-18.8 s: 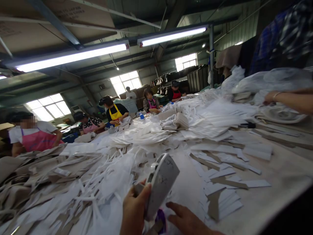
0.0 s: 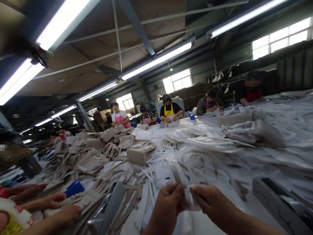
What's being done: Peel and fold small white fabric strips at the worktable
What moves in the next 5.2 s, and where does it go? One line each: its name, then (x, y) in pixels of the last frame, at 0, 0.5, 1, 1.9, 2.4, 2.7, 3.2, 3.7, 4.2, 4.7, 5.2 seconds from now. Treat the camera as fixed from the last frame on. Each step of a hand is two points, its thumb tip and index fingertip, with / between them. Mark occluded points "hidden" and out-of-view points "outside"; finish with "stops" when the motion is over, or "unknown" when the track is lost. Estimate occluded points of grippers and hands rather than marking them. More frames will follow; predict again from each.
white wrapping strip: (183, 186) (185, 185) (186, 186) (186, 188) (186, 190) (185, 191) (188, 189) (191, 191) (192, 189) (191, 192) (191, 191)
left hand: (184, 186)/(188, 191) (193, 200)/(193, 197) (190, 202)/(173, 176) (191, 202)/(192, 210) (191, 202)/(193, 215) (199, 210)/(198, 213) unknown

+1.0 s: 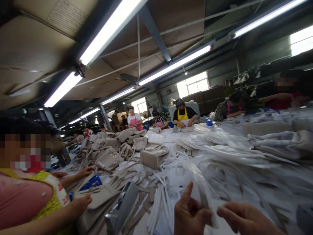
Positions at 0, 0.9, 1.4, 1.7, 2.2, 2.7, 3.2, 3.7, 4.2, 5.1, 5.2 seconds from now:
white wrapping strip: (204, 196) (206, 198) (204, 199) (204, 201) (207, 199) (211, 202) (212, 200) (210, 204) (210, 203) (214, 209) (214, 208)
left hand: (210, 215)/(189, 183) (212, 214)/(213, 224) (212, 214)/(213, 230) (221, 225)/(220, 228) unknown
right hand: (215, 207)/(226, 226) (213, 228)/outside (212, 230)/outside (214, 219)/outside (213, 229)/outside (214, 219)/(222, 226) (218, 202)/(227, 218) (215, 226)/(224, 234) (210, 216)/(216, 227) (209, 212)/(218, 225) (211, 209)/(218, 221)

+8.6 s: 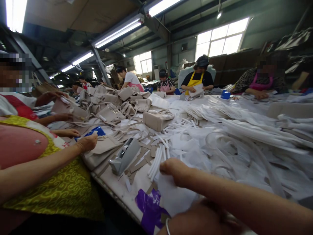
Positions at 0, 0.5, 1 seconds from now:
right hand: (172, 180)/(166, 179) (193, 151)/(183, 151) (261, 162)/(253, 163)

